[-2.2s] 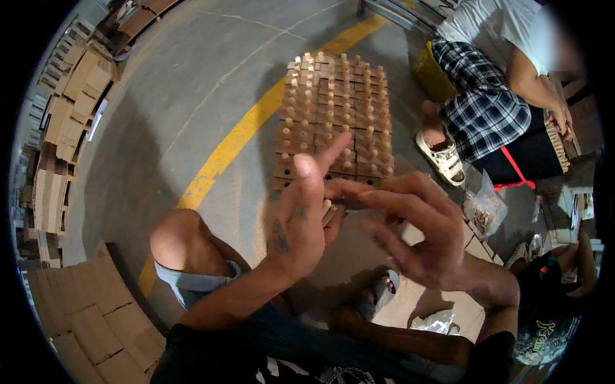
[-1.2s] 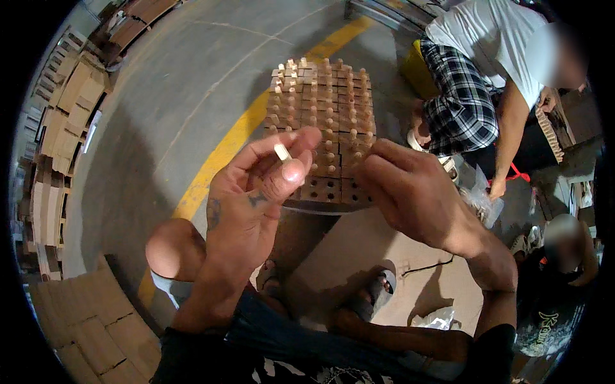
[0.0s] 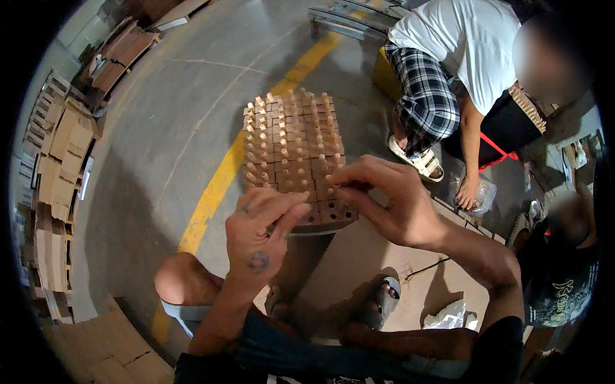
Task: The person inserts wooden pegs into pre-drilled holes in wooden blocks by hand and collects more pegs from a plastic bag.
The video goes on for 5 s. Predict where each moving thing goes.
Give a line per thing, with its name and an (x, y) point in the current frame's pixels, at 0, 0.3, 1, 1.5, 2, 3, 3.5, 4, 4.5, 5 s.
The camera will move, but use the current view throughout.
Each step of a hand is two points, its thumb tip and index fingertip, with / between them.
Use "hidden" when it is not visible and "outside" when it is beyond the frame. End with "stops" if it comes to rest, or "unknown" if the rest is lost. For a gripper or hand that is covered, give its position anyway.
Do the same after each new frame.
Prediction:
small wooden peg: (331, 191) (330, 189) (322, 198) (315, 192) hidden hidden hidden hidden hidden hidden
left hand: (302, 209)/(298, 196) (301, 209)/(296, 198) (297, 209)/(260, 161) (286, 195)/(227, 146) (336, 164)/(333, 124) (301, 121)/(294, 109) (308, 131)/(298, 120) (314, 138)/(305, 123) (315, 145)/(314, 130) (324, 141)/(322, 127)
right hand: (348, 194)/(340, 179) (341, 197)/(338, 184) (345, 224)/(328, 205) (352, 201)/(322, 187) (414, 204)/(408, 195) (446, 209)/(447, 206) (450, 207)/(454, 210) (439, 207)/(446, 203) (451, 215)/(455, 214) (471, 213)/(471, 208)

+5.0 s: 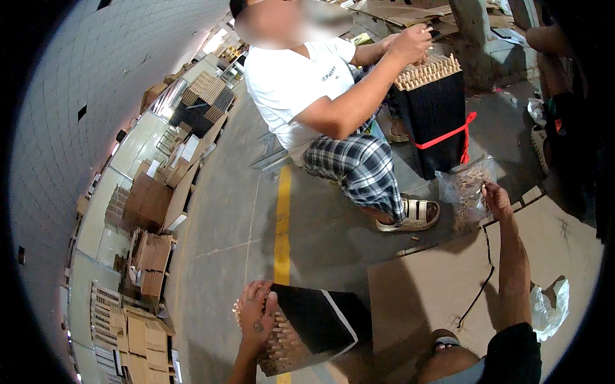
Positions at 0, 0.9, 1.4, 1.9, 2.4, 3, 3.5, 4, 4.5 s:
handful of wooden pegs: (485, 190) (292, 375) (273, 383) outside outside outside outside outside hidden
left hand: (268, 298)/(265, 287) (284, 361)/(290, 353) (261, 359)/(269, 358) (261, 377)/(279, 382) (259, 380)/(272, 382) (257, 378)/(263, 379) (251, 381)/(256, 379) (250, 382)/outside outside
right hand: (481, 191)/(478, 187) outside/(305, 381) (267, 381)/(254, 379) (242, 367)/(236, 364) (243, 368)/(235, 367) (263, 383)/(248, 376) (255, 379)/(244, 372) (265, 383)/(244, 374) outside

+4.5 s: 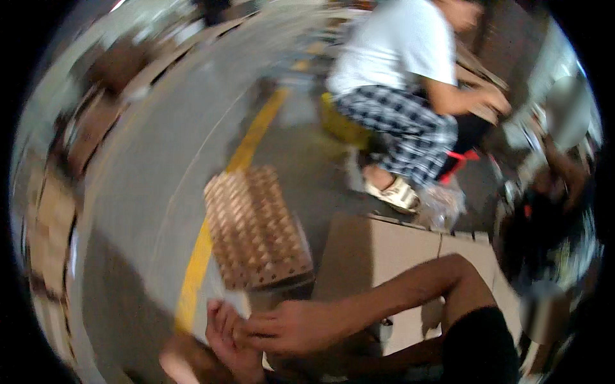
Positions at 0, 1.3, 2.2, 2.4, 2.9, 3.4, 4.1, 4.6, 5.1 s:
handful of wooden pegs: hidden (262, 336) (256, 322) (258, 321) (260, 320) (257, 326) (272, 326) (259, 324) (255, 321)
small wooden peg: hidden hidden hidden hidden hidden hidden (266, 301) (251, 272) hidden
left hand: (208, 306)/(213, 312) (233, 312)/(246, 281) (232, 296)/(259, 287) (233, 297)/(261, 288) (233, 297)/(262, 286) (218, 304)/(249, 282) (234, 307)/(269, 288) (222, 306)/(252, 288) (220, 300)/(245, 281)
right hand: (278, 353)/(245, 340) (276, 322)/(264, 310) (288, 264)/(286, 256) (291, 267)/(289, 259) (300, 274)/(285, 267) (315, 273)/(285, 264) (276, 301)/(273, 295) (274, 283)/(255, 279) (285, 292)/(258, 286)

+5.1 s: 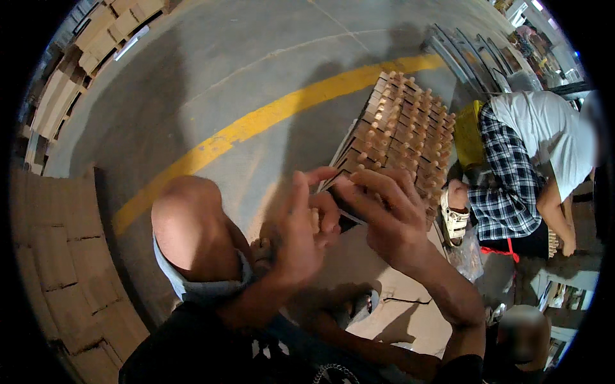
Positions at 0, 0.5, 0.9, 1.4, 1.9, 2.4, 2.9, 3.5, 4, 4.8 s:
handful of wooden pegs: (314, 221) (324, 217) (324, 214) (312, 214) (310, 206) (312, 212) (288, 198) hidden hidden hidden
left hand: (297, 173)/(336, 173) (317, 174)/(339, 173) (316, 174)/(340, 172) (308, 172)/(330, 171) (325, 187)/(323, 164) (310, 174)/(320, 162) (290, 159)/(308, 145) (273, 184)/(305, 165) (290, 185)/(319, 180) (282, 168)/(316, 168)
right hand: (367, 214)/(354, 188) (380, 220)/(360, 194) (370, 190)/(372, 173) (366, 202)/(370, 178) (342, 208)/(351, 170) (338, 210)/(346, 175) (335, 210)/(338, 181) (313, 245)/(325, 224) (381, 199)/(391, 177) (349, 204)/(354, 179)

